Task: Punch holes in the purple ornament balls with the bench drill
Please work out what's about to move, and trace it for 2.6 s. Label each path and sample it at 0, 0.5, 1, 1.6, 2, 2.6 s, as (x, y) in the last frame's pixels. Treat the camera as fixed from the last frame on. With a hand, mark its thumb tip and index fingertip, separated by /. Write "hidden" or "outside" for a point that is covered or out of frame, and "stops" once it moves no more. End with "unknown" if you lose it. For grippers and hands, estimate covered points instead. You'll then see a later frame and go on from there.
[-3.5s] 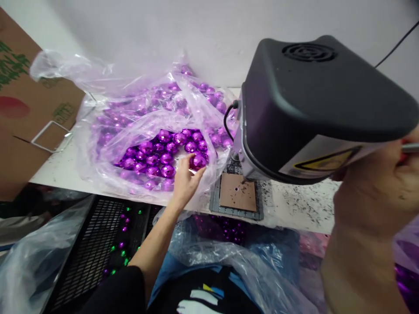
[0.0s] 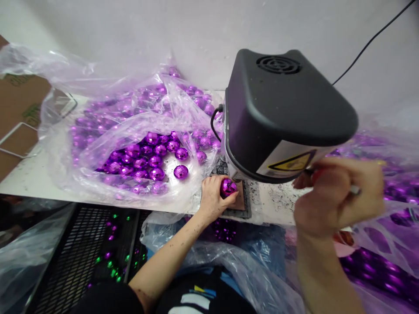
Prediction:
purple ornament ball: (228, 188) (217, 235) hidden hidden hidden hidden
purple ornament ball: (181, 172) (181, 172) (182, 172) (189, 189) (213, 192) (221, 187)
red-handled drill feed lever: (333, 181) hidden hidden hidden (343, 123) (343, 123)
left hand: (234, 191)/(229, 181) (224, 246)/(220, 218) (181, 177)/(187, 167) (193, 197)/(189, 181) (216, 194)/(214, 181) (225, 189)/(221, 176)

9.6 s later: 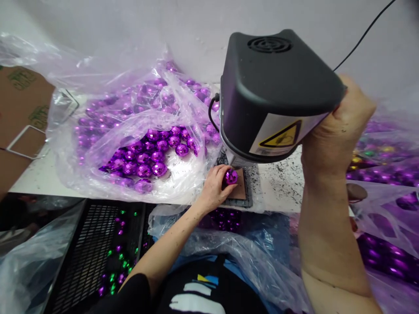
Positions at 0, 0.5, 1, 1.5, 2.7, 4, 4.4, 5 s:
red-handled drill feed lever: hidden hidden (347, 123) (322, 180) (283, 191) hidden hidden hidden
pinkish plastic bag of purple balls: (139, 138) (139, 138) (139, 138) (139, 138) (139, 138) hidden (164, 137) (151, 144)
right hand: (316, 76)/(306, 107) (314, 79)/(308, 107) (328, 100)/(309, 121) (292, 167)/(292, 167) (270, 182)/(268, 181) (222, 234)/(221, 230) (184, 231)/(175, 217) (188, 223)/(183, 210)

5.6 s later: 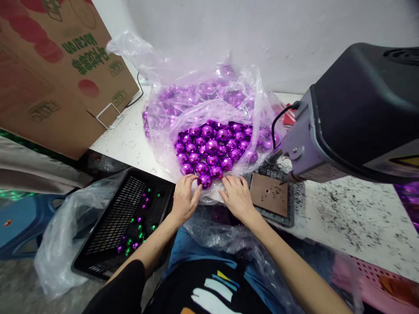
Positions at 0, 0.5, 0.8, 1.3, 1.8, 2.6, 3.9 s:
purple ornament ball: (204, 181) (221, 184) (253, 200) (261, 185) (269, 184) (275, 187) (274, 188)
red-handled drill feed lever: hidden hidden outside outside outside outside (403, 235)
left hand: (200, 187)/(199, 178) (217, 184)/(218, 173) (248, 194)/(252, 192) (264, 180)/(260, 181) (271, 192)/(269, 174) (279, 194)/(277, 181) (276, 195)/(276, 182)
right hand: (220, 189)/(221, 181) (238, 227)/(231, 215) (248, 254)/(242, 244) (262, 266)/(255, 250) (258, 262)/(251, 247) unknown

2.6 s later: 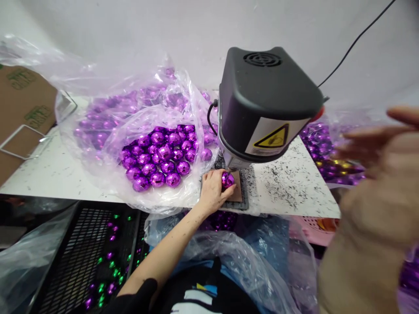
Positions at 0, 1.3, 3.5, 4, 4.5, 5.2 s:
purple ornament ball: (173, 180) (173, 180) (173, 180) (172, 181) (191, 189) (227, 181)
red-handled drill feed lever: (318, 113) (303, 195) hidden hidden hidden (314, 112)
clear plastic collection bag: (219, 240) (219, 240) (211, 251) (220, 245) stops
left hand: (233, 185)/(228, 174) (231, 186)/(228, 174) (151, 284)/(160, 289) (170, 189)/(174, 179) (196, 196)/(190, 176) (231, 188)/(228, 173)

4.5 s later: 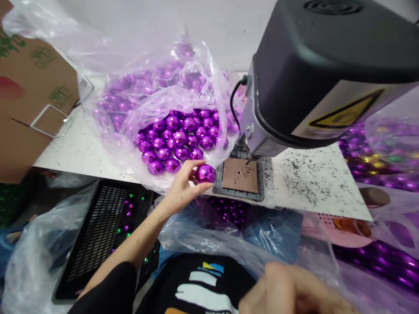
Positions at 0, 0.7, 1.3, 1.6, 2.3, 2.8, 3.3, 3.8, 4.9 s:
purple ornament ball: (206, 174) (243, 170) (242, 170) (242, 170) (243, 170) (243, 169) (243, 170) (242, 170) hidden
red-handled drill feed lever: hidden (371, 92) (371, 92) (371, 92) (396, 83) (345, 188) (328, 195) (302, 193) hidden
left hand: (212, 182)/(206, 162) (247, 177)/(245, 161) (248, 174)/(243, 161) (248, 174)/(243, 161) (250, 176)/(245, 162) (248, 175)/(245, 161) (248, 176)/(244, 164) (248, 176)/(244, 162) (201, 158)/(200, 146)

